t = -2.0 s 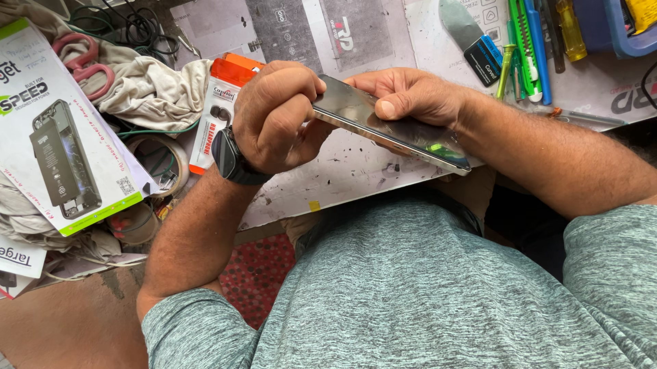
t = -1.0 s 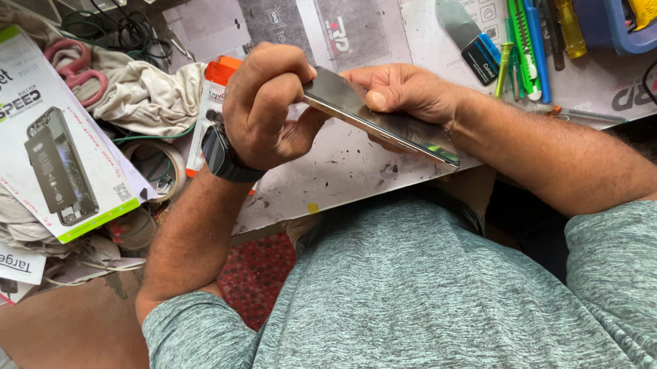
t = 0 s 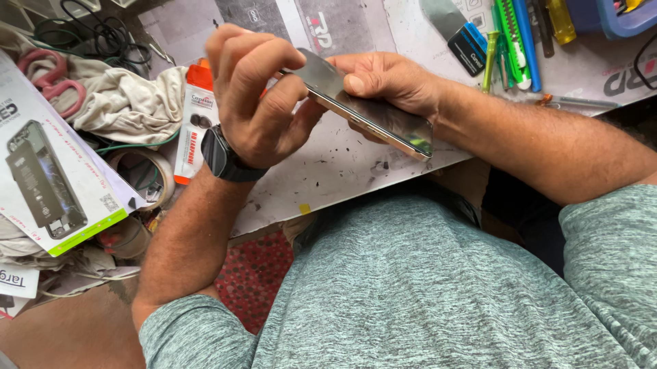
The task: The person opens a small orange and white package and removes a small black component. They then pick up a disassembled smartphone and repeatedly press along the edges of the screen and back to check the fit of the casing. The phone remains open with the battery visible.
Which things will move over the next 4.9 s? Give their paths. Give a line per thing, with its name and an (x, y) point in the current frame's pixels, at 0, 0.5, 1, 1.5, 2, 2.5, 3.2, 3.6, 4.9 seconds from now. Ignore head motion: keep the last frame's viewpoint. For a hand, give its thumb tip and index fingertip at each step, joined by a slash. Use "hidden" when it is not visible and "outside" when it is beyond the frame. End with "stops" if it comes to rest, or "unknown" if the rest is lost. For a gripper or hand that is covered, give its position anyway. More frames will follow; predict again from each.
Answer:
black smartphone with open back: (361, 105) (365, 110) (362, 121) (364, 122) (360, 113) (364, 116) (368, 116) (369, 117) (373, 120)
left hand: (339, 86)/(309, 82) (345, 97)/(290, 80) (340, 111)/(290, 90) (351, 124)/(294, 96) (343, 115)/(287, 90) (347, 118)/(293, 96) (347, 124)/(291, 93) (349, 123)/(293, 94) (348, 120)/(293, 103)
right hand: (354, 77)/(312, 87) (360, 85)/(315, 93) (356, 100)/(318, 108) (374, 143)/(312, 104) (371, 139)/(295, 90) (366, 151)/(300, 93) (367, 150)/(304, 96) (367, 149)/(307, 100) (370, 151)/(313, 114)

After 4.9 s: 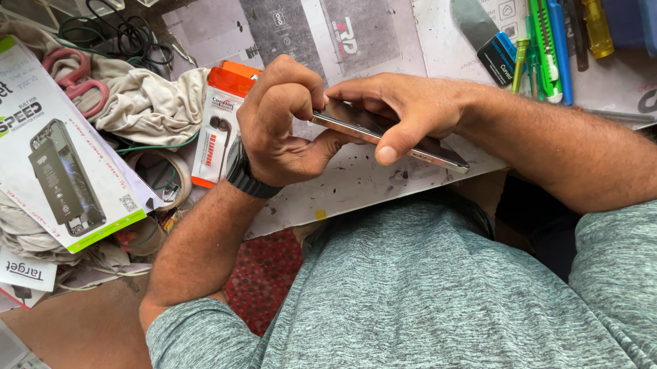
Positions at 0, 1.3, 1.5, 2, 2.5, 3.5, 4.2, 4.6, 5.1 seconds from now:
left hand: (362, 131)/(308, 115) (361, 124)/(305, 109) (362, 123)/(306, 106) (363, 117)/(306, 97) (361, 124)/(306, 103) (359, 127)/(315, 100) (360, 114)/(321, 82) (350, 98)/(316, 71) (347, 104)/(308, 97)
right hand: (383, 165)/(326, 122) (382, 154)/(324, 120) (384, 153)/(324, 124) (382, 148)/(328, 121) (386, 152)/(318, 120) (375, 159)/(349, 127) (371, 148)/(334, 115) (369, 136)/(333, 113) (367, 148)/(345, 129)

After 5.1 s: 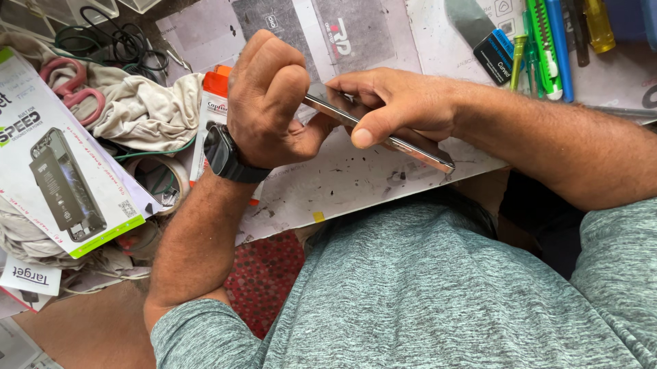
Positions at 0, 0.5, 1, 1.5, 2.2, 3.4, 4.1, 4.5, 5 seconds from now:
black smartphone with open back: (377, 128) (379, 127) (379, 128) (379, 129) (375, 113) (368, 122) (346, 37) (353, 38) (352, 45)
left hand: (338, 99)/(298, 94) (338, 101)/(299, 98) (337, 103)/(301, 99) (337, 103)/(300, 99) (342, 102)/(293, 70) (316, 101)/(308, 68) (288, 58)/(286, 38) (329, 82)/(322, 60) (176, 40)/(208, 60)
right hand: (358, 144)/(338, 125) (360, 142)/(329, 124) (359, 142)/(328, 126) (355, 144)/(324, 120) (372, 102)/(321, 133) (348, 84)/(297, 106) (361, 88)/(316, 22) (376, 48)/(304, 17) (377, 3)/(310, 47)

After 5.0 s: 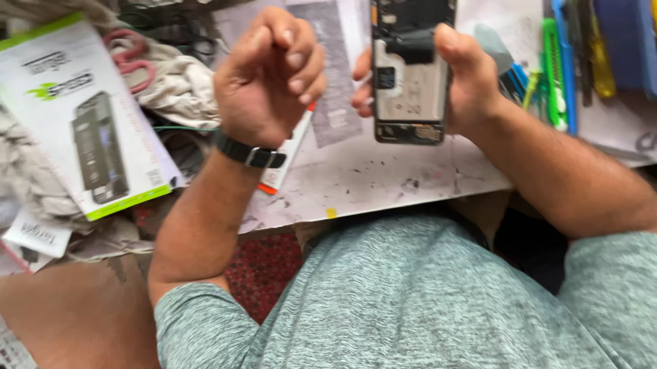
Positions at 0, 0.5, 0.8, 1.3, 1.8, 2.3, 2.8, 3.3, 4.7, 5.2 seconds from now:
black smartphone with open back: (411, 62) (407, 62) (407, 63) (391, 88) (393, 116) (393, 114) (392, 114) (381, 103) (386, 93) (412, 118)
left hand: (259, 32)/(280, 54) (248, 34)/(270, 62) (253, 41)/(270, 65) (314, 72)/(308, 63) (365, 101)/(346, 85) (360, 102)/(340, 96) (359, 105)/(337, 96) (272, 59)/(273, 57) (322, 56)/(299, 35) (366, 85)/(352, 39)
right hand: (446, 28)/(368, 59) (439, 44)/(365, 67) (440, 45)/(365, 70) (412, 98)/(352, 74) (383, 153)/(344, 61) (380, 156)/(349, 57) (376, 156)/(347, 63) (372, 136)/(356, 55) (374, 132)/(370, 56) (424, 96)/(358, 108)

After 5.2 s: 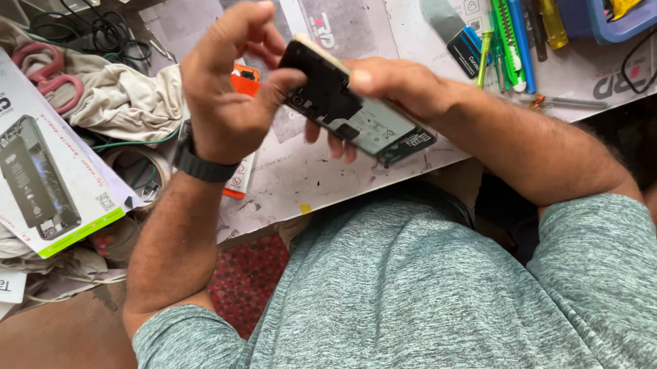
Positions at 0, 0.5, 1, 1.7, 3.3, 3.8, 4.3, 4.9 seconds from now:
black smartphone with open back: (354, 105) (338, 102) (325, 100) (323, 101) (334, 113) (332, 116) (335, 103) (336, 94)
left hand: (303, 75)/(277, 28) (276, 66)/(286, 53) (261, 71)/(284, 50) (260, 70)/(271, 66) unknown
right hand: (360, 81)/(303, 100) (351, 55)/(301, 97) (353, 64)/(302, 85) (352, 62)/(305, 91) (349, 66)/(312, 103) (351, 77)/(318, 105) (338, 103)/(338, 90) (341, 94)/(332, 72)

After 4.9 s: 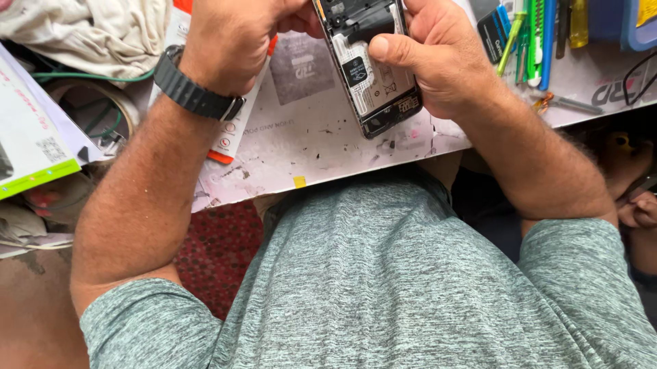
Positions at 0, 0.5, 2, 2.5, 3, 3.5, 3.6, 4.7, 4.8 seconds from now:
black smartphone with open back: (366, 49) (368, 47) (396, 7) (380, 56) (387, 75) (395, 98) (397, 98) (366, 52) (366, 45)
left hand: outside/(312, 3) outside (352, 39)/(342, 42) (335, 27)/(335, 5) (332, 48)/(341, 45) (345, 63)/(349, 60) (344, 69)/(345, 59) (321, 44)/outside (314, 43)/outside
right hand: (376, 50)/(365, 21) (380, 53)/(373, 1) outside outside (382, 16)/(334, 19) (365, 33)/(325, 34) (370, 43)/(321, 41) (339, 112)/outside (337, 107)/outside

